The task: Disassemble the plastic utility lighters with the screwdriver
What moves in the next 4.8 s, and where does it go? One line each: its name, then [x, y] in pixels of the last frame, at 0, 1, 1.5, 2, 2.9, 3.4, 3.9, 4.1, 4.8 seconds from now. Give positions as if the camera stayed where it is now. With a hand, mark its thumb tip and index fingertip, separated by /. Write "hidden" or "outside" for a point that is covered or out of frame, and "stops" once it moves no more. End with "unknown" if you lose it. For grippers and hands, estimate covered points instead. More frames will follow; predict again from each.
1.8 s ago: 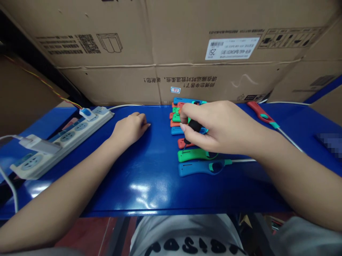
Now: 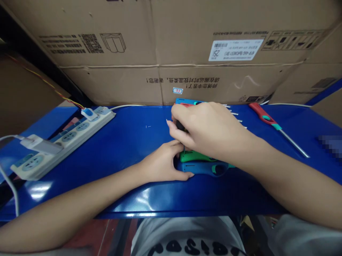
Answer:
black and yellow screwdriver: [181, 127] [189, 130] [189, 129] [189, 129] [185, 135] [188, 134] [186, 135] [184, 136] [189, 136]
green utility lighter: [200, 157] [200, 159] [200, 159] [201, 159] [192, 160] [204, 158] [198, 160] [189, 160] [203, 158]
left hand: [192, 175]/[194, 154] [193, 177]/[195, 156] [193, 178]/[194, 156] [193, 178]/[193, 156] [193, 177]/[198, 150] [194, 178]/[197, 151] [193, 167]/[195, 154] [189, 163]/[194, 156] [187, 163]/[192, 156]
right hand: [175, 121]/[179, 121] [181, 124]/[185, 126] [183, 124]/[187, 125] [184, 124]/[187, 126] [179, 139]/[178, 133] [178, 138]/[181, 132] [176, 138]/[177, 130] [179, 138]/[176, 131] [179, 138]/[177, 132]

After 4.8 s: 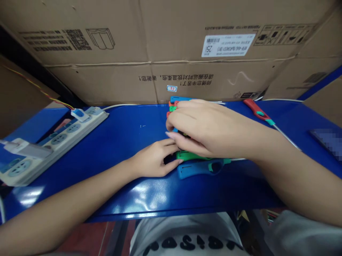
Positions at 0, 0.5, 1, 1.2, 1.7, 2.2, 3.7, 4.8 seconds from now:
green utility lighter: [197, 156] [197, 156] [198, 155] [189, 158] [188, 157] [189, 157] [189, 158] [193, 158]
left hand: [182, 161]/[187, 155] [181, 161]/[183, 155] stops

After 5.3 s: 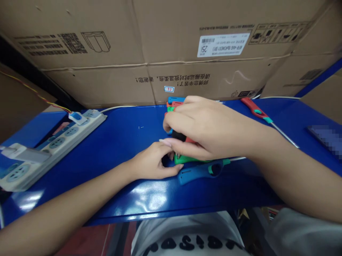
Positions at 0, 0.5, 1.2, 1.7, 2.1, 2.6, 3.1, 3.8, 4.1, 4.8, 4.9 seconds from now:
black and yellow screwdriver: [179, 136] [176, 140] [176, 134] [181, 138] [180, 136] [204, 113] [205, 118] [192, 116] stops
green utility lighter: [191, 159] [190, 160] [187, 160] [187, 161] [196, 159] [201, 156] stops
left hand: [182, 167]/[181, 157] [186, 179]/[185, 155] [186, 173]/[187, 152] [186, 169]/[187, 154] [181, 161]/[181, 160] [180, 159]/[177, 161] [162, 132]/[158, 138] [143, 128]/[140, 127] [154, 128]/[152, 126] [179, 151]/[184, 140] [179, 151]/[184, 140]
right hand: [164, 142]/[168, 131] [168, 145]/[164, 134] [167, 139]/[167, 131] [168, 140]/[169, 136] [170, 142]/[172, 133] [194, 116]/[208, 119] [196, 124]/[202, 122] [182, 118]/[189, 118] [178, 116]/[188, 118] stops

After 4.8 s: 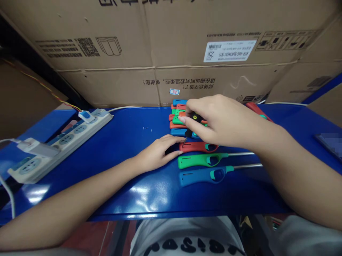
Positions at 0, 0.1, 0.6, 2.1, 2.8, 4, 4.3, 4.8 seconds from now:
black and yellow screwdriver: [194, 119] [194, 119] [194, 119] [183, 122] [182, 122] [187, 122] [189, 120] [185, 125]
red utility lighter: [200, 147] [200, 147] [200, 147] [192, 148] [193, 149] [199, 148] stops
left hand: [182, 153]/[187, 142] [182, 153]/[187, 142] [183, 153]/[188, 143] [184, 155]/[191, 147] [183, 155]/[189, 147] [162, 127]/[163, 129] [166, 132]/[165, 135] [183, 155]/[185, 145]
right hand: [184, 118]/[191, 120] [184, 118]/[192, 120] [183, 118]/[191, 121] [174, 120]/[174, 116] [176, 125]/[178, 118] [178, 124]/[180, 115] [181, 123]/[182, 116] [177, 128]/[178, 120]

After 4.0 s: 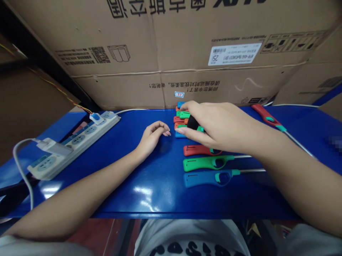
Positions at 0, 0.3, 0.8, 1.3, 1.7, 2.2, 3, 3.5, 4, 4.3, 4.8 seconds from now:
red utility lighter: [204, 150] [204, 150] [203, 151] [204, 150] [204, 150] [204, 150] [205, 150] [204, 151] [202, 153] [197, 153] [205, 153]
left hand: [167, 129]/[168, 130] [171, 133]/[170, 136] [188, 157]/[190, 146] [178, 142]/[179, 141] [160, 119]/[166, 130] [165, 124]/[168, 134] [189, 157]/[192, 147] [188, 158]/[190, 147] [193, 169]/[193, 144] [198, 190]/[196, 149] [198, 181]/[197, 145]
right hand: [184, 126]/[185, 117] [186, 125]/[187, 118] [182, 130]/[183, 122] [179, 130]/[187, 121] [184, 126]/[187, 120] [185, 125]/[188, 121] [184, 127]/[184, 122] stops

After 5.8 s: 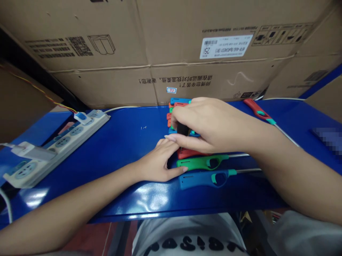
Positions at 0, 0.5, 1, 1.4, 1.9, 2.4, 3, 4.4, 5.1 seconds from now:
black and yellow screwdriver: [182, 129] [182, 128] [181, 126] [182, 126] [181, 127] [181, 128] [185, 131] [193, 114] hidden
red utility lighter: [192, 153] [192, 154] [192, 152] [197, 152] [196, 152] [195, 152] [193, 153] [201, 150] [199, 152]
left hand: [188, 170]/[191, 146] [184, 159]/[189, 146] [182, 157]/[187, 149] [182, 158]/[182, 152] [182, 158]/[182, 153] [182, 158]/[181, 152] [183, 158]/[181, 153] [182, 157]/[182, 153] [183, 153]/[180, 154]
right hand: [173, 133]/[176, 128] [174, 132]/[173, 127] [173, 130]/[172, 123] [175, 128]/[174, 125] [174, 129]/[173, 125] [173, 130]/[174, 126] [175, 132]/[174, 130] [179, 120]/[180, 116] unknown

